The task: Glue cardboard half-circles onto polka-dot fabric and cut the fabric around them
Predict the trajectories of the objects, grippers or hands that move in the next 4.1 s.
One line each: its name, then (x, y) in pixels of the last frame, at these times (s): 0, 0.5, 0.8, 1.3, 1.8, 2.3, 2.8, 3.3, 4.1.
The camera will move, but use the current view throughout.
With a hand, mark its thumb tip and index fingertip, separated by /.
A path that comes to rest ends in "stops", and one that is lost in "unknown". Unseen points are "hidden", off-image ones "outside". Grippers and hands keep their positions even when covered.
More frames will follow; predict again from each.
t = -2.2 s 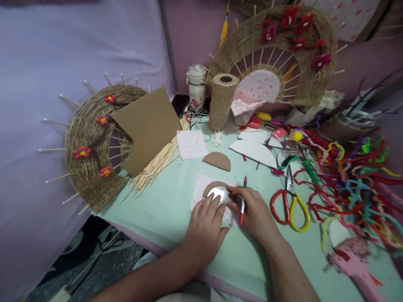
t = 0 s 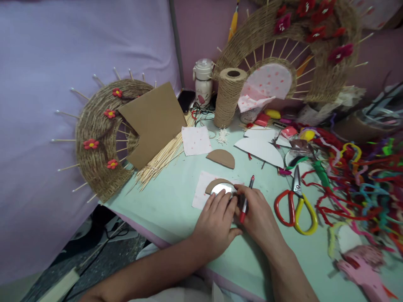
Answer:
right hand: (239, 203)/(233, 193) (236, 202)/(234, 192) (236, 204)/(234, 196) (237, 205)/(235, 200) stops

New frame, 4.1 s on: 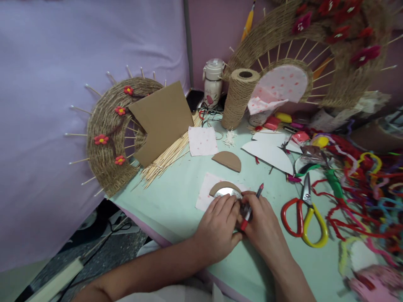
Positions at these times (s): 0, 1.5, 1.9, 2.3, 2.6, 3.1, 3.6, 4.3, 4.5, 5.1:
red and grey pen: (253, 207) (253, 207) (247, 211) (245, 212) (245, 212) (248, 212) (247, 212) stops
left hand: (244, 232)/(241, 203) (243, 233)/(239, 204) (239, 238)/(242, 217) (238, 241)/(239, 215) (237, 242)/(239, 217) (237, 241)/(238, 219) (236, 240)/(238, 223) (235, 238)/(238, 224) (233, 234)/(236, 225) (231, 230)/(236, 222)
right hand: (243, 210)/(241, 205) (243, 210)/(242, 206) (247, 213)/(234, 193) (244, 211)/(234, 195) (244, 211)/(234, 196) (245, 214)/(238, 210) (248, 218)/(238, 211) (241, 213)/(236, 211) (245, 216)/(237, 212) (245, 218)/(235, 210)

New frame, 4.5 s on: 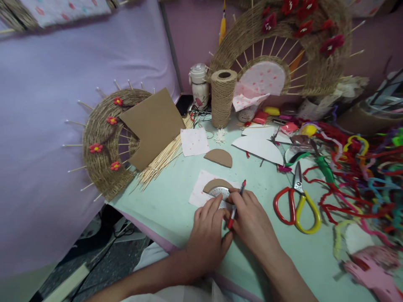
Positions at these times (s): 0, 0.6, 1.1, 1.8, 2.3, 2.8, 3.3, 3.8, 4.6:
left hand: (226, 228)/(229, 218) (225, 224)/(228, 216) (225, 224)/(228, 214) (225, 224)/(228, 208) (225, 223)/(228, 208) (228, 224)/(228, 209) (231, 225)/(228, 206) (232, 225)/(228, 208) (233, 225)/(229, 202)

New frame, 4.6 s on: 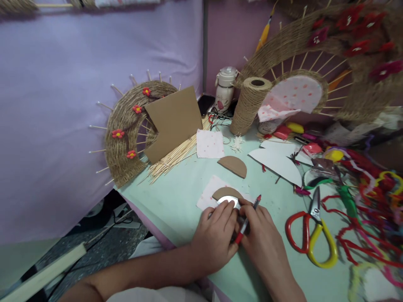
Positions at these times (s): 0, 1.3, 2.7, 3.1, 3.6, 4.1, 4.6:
red and grey pen: (249, 219) (292, 190) (227, 182) (227, 182) (235, 180) (250, 182) (252, 182)
right hand: (247, 224)/(238, 217) (264, 182)/(259, 190) (217, 182)/(223, 187) (217, 182)/(223, 187) (226, 181)/(231, 186) (238, 181)/(244, 186) (239, 182)/(244, 187)

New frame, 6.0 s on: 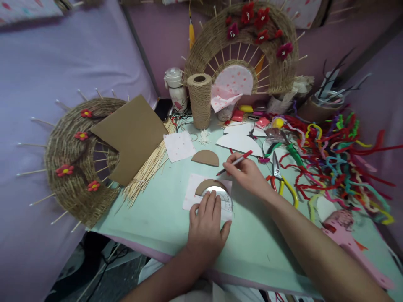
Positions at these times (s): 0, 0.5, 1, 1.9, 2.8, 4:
red and grey pen: (234, 163) (246, 204) (245, 211) (245, 210) (235, 213) (241, 210)
left hand: (228, 218)/(219, 197) (229, 220)/(220, 200) (231, 225)/(219, 200) (225, 225)/(213, 198) (220, 218)/(214, 195) (206, 203)/(214, 194)
right hand: (223, 164)/(226, 168) (237, 202)/(230, 195) (235, 209)/(231, 198) (235, 209)/(231, 197) (227, 212)/(223, 201) (234, 207)/(228, 196)

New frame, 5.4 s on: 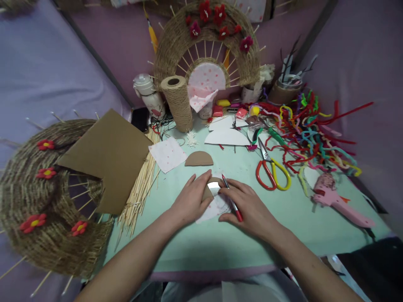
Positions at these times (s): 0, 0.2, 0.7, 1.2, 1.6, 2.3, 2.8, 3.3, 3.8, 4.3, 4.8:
red and grey pen: (232, 198) (230, 197) (229, 201) (229, 201) (234, 203) stops
left hand: (211, 196)/(213, 172) (210, 196)/(208, 173) (205, 197)/(212, 180) (216, 211)/(217, 193) (215, 211)/(217, 194) (199, 200)/(213, 189) (197, 198)/(212, 188) (196, 199)/(211, 188) (211, 205)/(217, 192) (210, 207)/(216, 192) (206, 207)/(217, 195)
right hand: (220, 217)/(218, 193) (221, 212)/(217, 194) (221, 211)/(217, 197) (223, 211)/(216, 197) (224, 212)/(220, 197) (224, 213)/(223, 198) (226, 212)/(224, 198) (227, 209)/(223, 196) (228, 209)/(223, 196) (226, 210)/(224, 197) (224, 212)/(224, 199)

